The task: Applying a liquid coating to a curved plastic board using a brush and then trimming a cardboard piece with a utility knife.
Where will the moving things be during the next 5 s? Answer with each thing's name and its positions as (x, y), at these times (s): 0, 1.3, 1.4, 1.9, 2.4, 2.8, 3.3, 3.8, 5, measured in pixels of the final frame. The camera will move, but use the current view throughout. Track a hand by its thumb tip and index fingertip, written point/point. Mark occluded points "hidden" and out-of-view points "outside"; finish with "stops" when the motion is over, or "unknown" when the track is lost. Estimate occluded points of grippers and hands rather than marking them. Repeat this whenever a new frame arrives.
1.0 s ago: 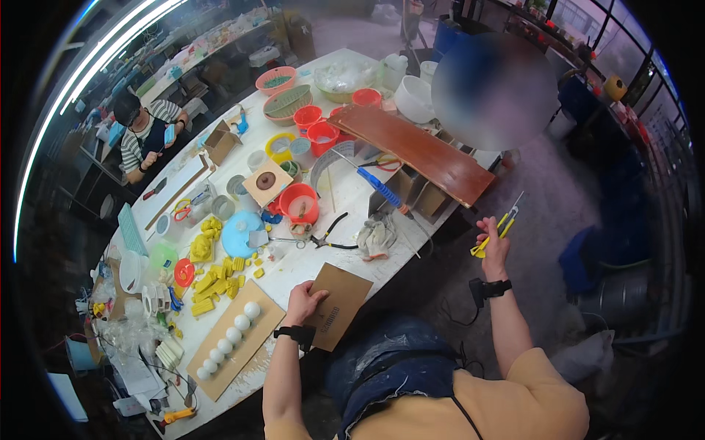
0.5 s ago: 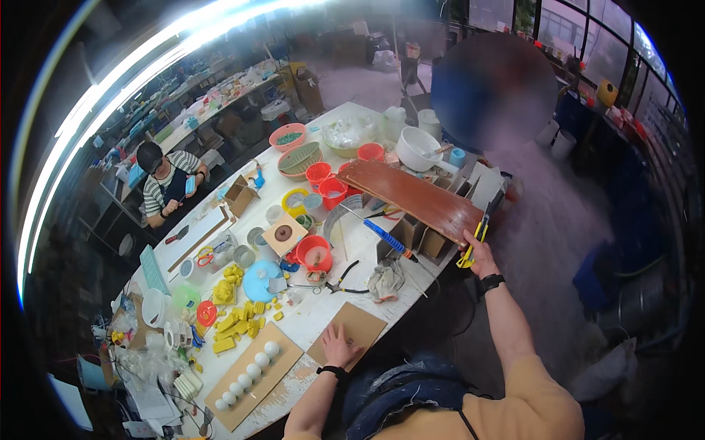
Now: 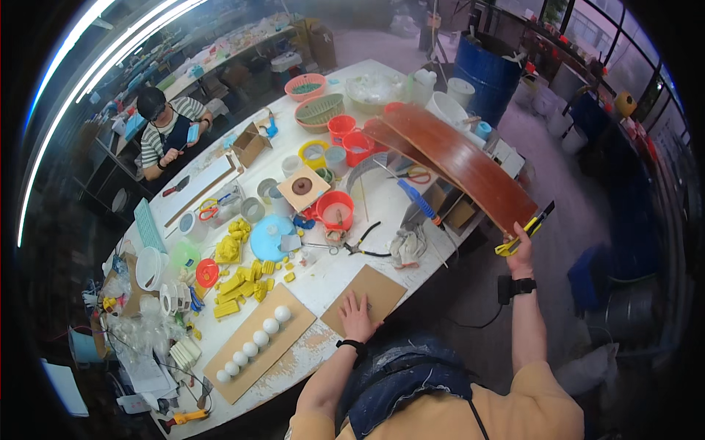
brown cardboard piece: (365, 300) (343, 331) stops
yellow utility knife: (527, 231) (475, 332) (472, 335) (467, 338) (469, 333) (468, 329) stops
reddish-brown board: (467, 161) (406, 311) (405, 312) (399, 314) (400, 312) stops
left hand: (381, 323)/(364, 293) (374, 329)/(341, 311) (375, 335)/(345, 309) (373, 340)/(345, 311) (373, 341)/(346, 313) (374, 341)/(346, 314) (374, 341)/(344, 314) (377, 336)/(343, 313) unknown
right hand: (516, 223)/(516, 220) (466, 342)/(461, 331) (464, 345)/(458, 336) (458, 348)/(454, 342) (460, 343)/(458, 339) (460, 337)/(460, 338) stops

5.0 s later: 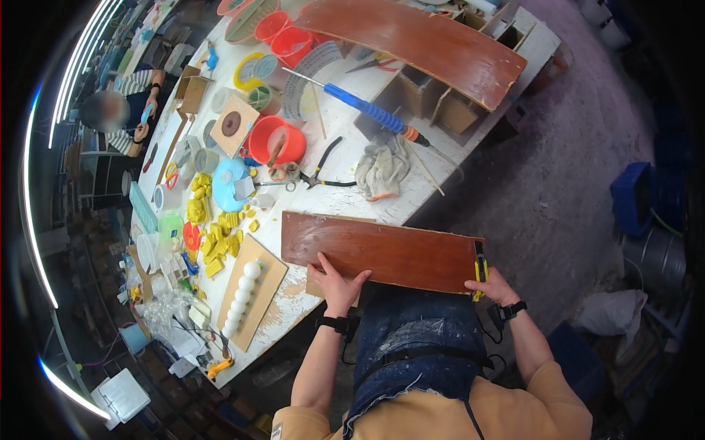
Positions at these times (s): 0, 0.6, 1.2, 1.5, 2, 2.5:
yellow utility knife: (480, 268) (512, 250) (349, 199) (335, 214) (336, 215) (369, 219)
right hand: (466, 283)/(470, 282) (500, 262)/(499, 262) (365, 208)/(355, 193) (349, 222)/(337, 208) (352, 222)/(341, 211) (387, 227)/(370, 212)

